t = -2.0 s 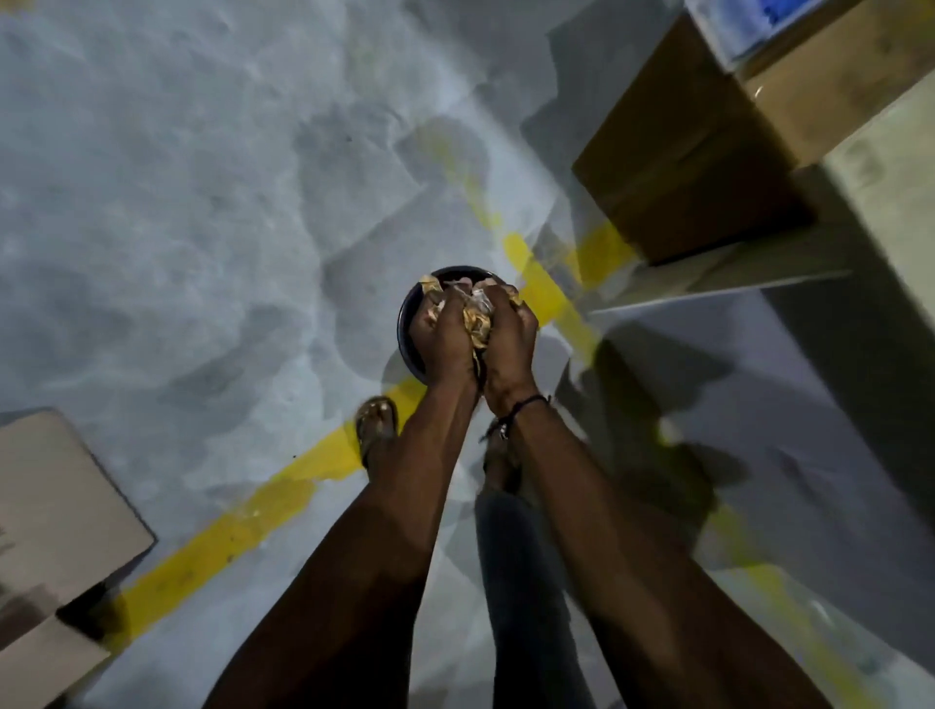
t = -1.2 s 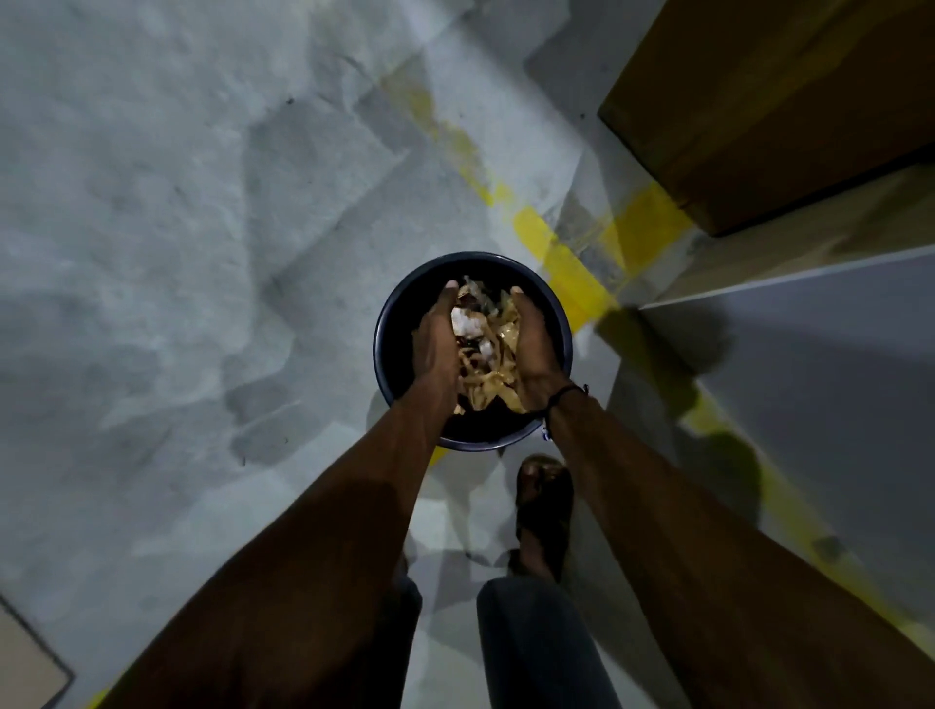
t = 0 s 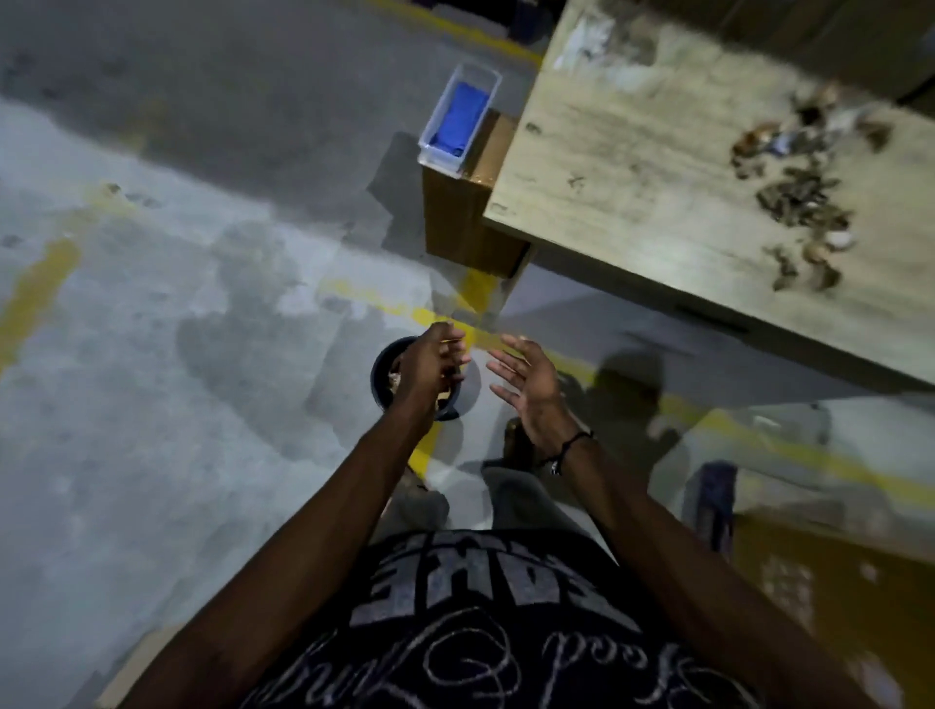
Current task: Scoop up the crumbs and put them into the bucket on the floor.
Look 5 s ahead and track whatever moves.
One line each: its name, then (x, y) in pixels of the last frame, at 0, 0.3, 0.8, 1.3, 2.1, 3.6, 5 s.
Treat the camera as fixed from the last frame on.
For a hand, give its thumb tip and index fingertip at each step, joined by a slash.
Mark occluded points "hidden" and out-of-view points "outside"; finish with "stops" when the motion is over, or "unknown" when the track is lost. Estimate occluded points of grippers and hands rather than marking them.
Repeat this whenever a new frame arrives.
bunch of brown and white crumpled scraps: (796, 146) (796, 146) (796, 146) (796, 146) (796, 146) (797, 165) (824, 141)
left hand: (451, 331)/(464, 344) (537, 302)/(553, 318) (754, 258)/(768, 271) (807, 186)/(816, 194) (790, 116)/(756, 116) (808, 124)/(810, 106) (830, 97)/(841, 107)
right hand: (517, 341)/(496, 342) (629, 337)/(605, 328) (869, 307)/(832, 292) outside/(913, 209) (903, 146)/(906, 142) (855, 129)/(846, 120) (864, 104)/(851, 106)

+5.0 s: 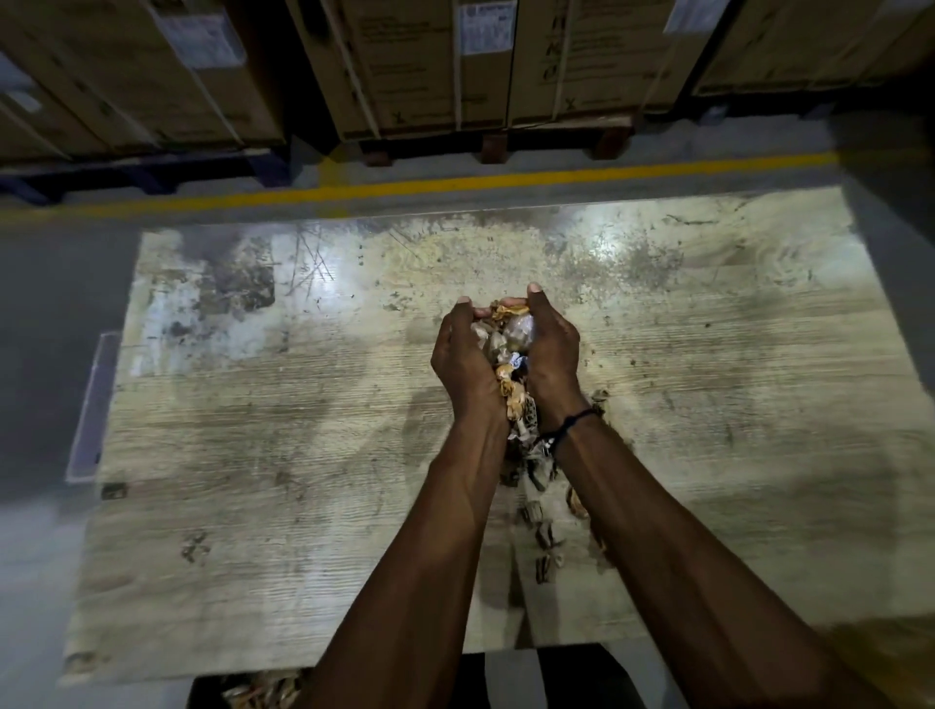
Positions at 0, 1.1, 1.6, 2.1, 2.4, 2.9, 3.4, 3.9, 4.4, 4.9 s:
bunch of brown and white crumpled scraps: (507, 348) (485, 312) (474, 263) (414, 292) (269, 442) outside outside outside outside (240, 695)
left hand: (474, 304)/(491, 318) (396, 264)/(428, 306) (372, 205)/(412, 224) (317, 238)/(347, 265) (118, 439)/(141, 456) outside outside outside outside outside/(201, 708)
right hand: (525, 295)/(504, 313) (528, 257)/(489, 281) (496, 172)/(474, 232) (405, 153)/(384, 227) (233, 338)/(206, 354) outside unknown

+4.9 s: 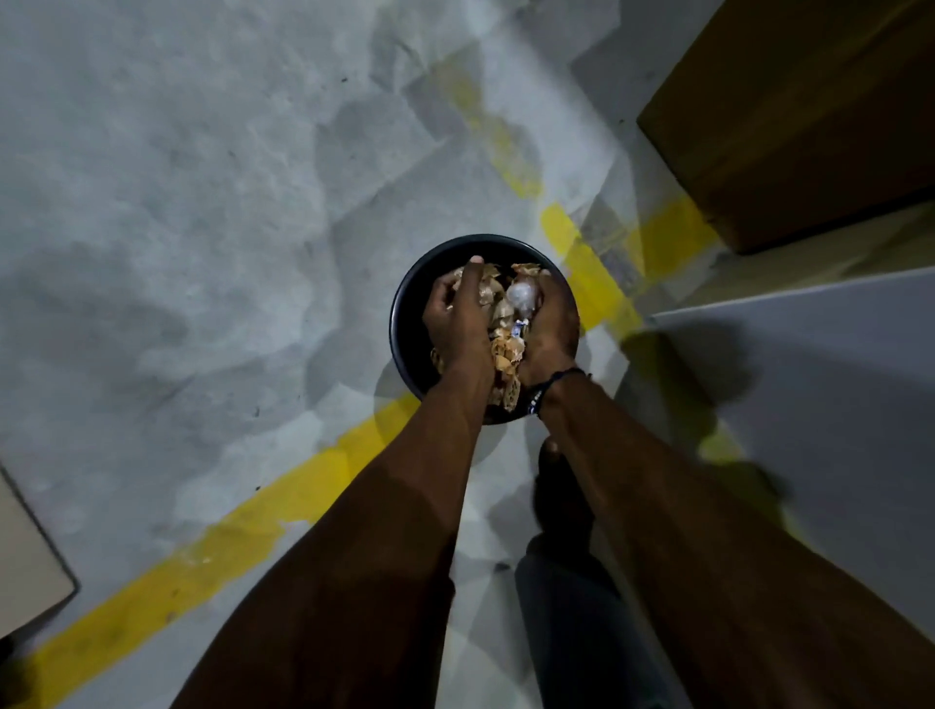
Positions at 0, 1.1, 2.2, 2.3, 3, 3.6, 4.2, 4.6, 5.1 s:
left hand: (480, 265)/(481, 276) (488, 324)/(514, 331) unknown
right hand: (533, 277)/(510, 282) (775, 418)/(725, 369) unknown

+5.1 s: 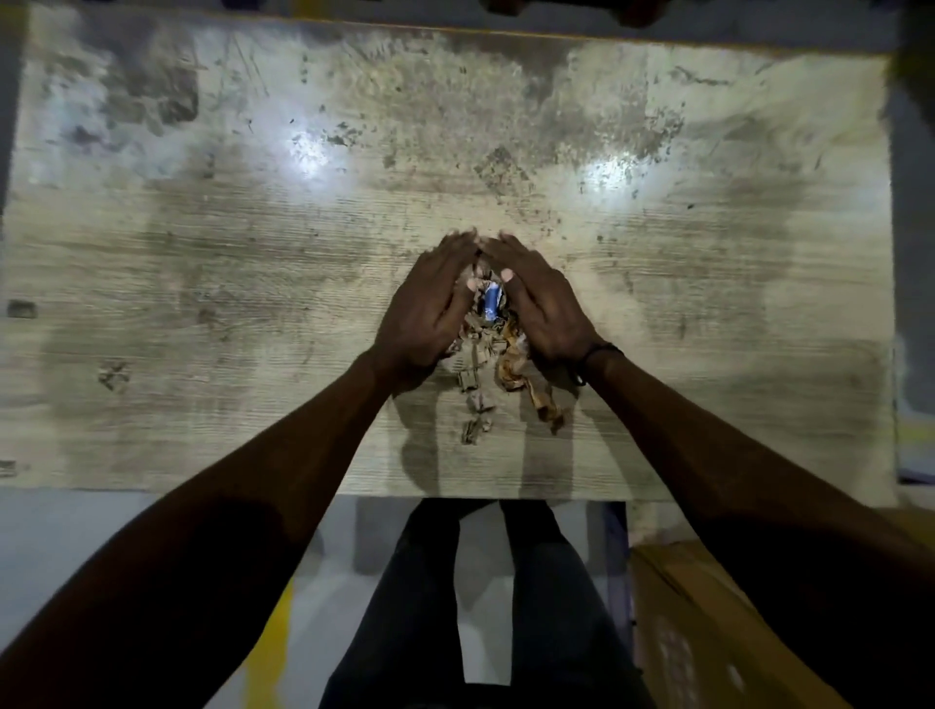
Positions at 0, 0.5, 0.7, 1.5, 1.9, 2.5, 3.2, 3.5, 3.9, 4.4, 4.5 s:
bunch of brown scraps with blue wrapper: (497, 333) (504, 357) (513, 344) (510, 374) (520, 360) (503, 395) (401, 517) (297, 593) outside outside outside
left hand: (468, 277)/(472, 238) (479, 367)/(469, 322) (502, 376)/(481, 329) (490, 368)/(494, 335) (521, 366)/(512, 329) (500, 379)/(498, 356) (340, 584)/(344, 530) outside/(189, 624) outside outside outside
right hand: (505, 271)/(488, 241) (536, 355)/(537, 316) (541, 359)/(544, 325) (542, 353)/(527, 324) (534, 359)/(518, 326) (506, 372)/(499, 345) (380, 570)/(355, 522) outside/(183, 656) outside outside outside

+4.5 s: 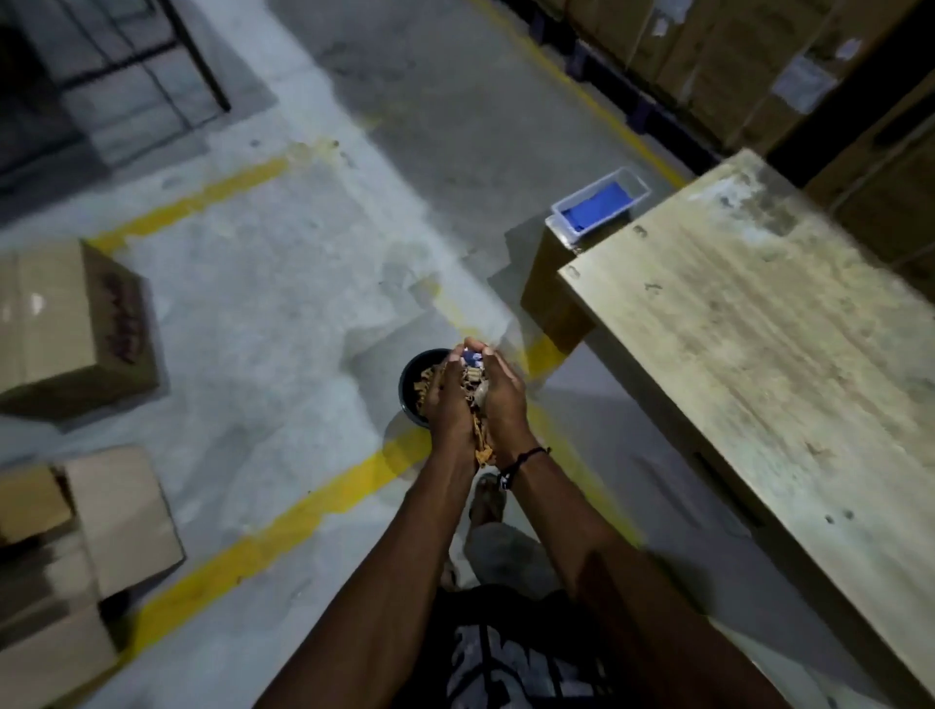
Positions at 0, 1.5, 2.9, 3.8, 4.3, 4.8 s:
bunch of brown scraps with blue wrapper: (475, 387) (445, 389) stops
left hand: (464, 366)/(471, 356) (425, 360)/(437, 362) (831, 534)/(847, 544) (843, 525)/(841, 515) (838, 515)/(826, 518) (796, 438)/(798, 432)
right hand: (481, 361)/(466, 353) (478, 362)/(464, 367) outside/(919, 626) (886, 560)/(890, 544) (862, 524)/(852, 515) (921, 508)/(913, 503)

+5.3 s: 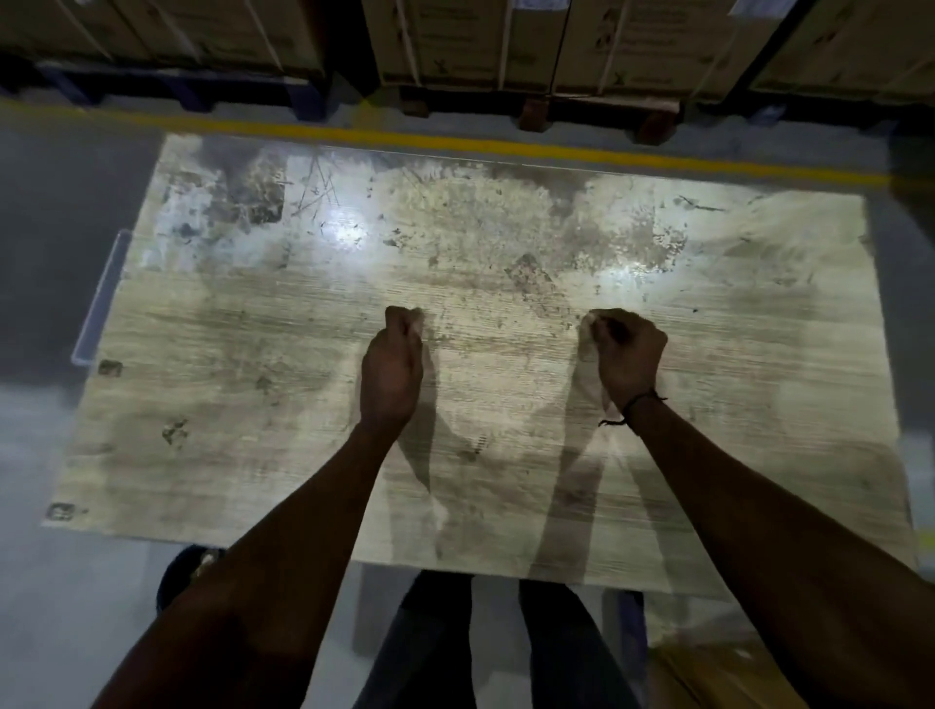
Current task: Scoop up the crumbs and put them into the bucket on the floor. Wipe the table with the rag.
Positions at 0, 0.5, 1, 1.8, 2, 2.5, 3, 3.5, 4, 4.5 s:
left hand: (412, 324)/(408, 322) (444, 245)/(441, 232) (489, 346)/(501, 313) (428, 416)/(424, 377) (459, 472)/(466, 456) (303, 652)/(302, 667) outside outside (103, 668)/(112, 661) (78, 627)/(76, 620)
right hand: (594, 318)/(591, 323) (599, 263)/(613, 237) (515, 354)/(521, 317) (533, 424)/(547, 391) (498, 482)/(506, 448) (391, 644)/(391, 627) outside (60, 707)/(74, 698) (137, 621)/(141, 622) (93, 571)/(99, 566)

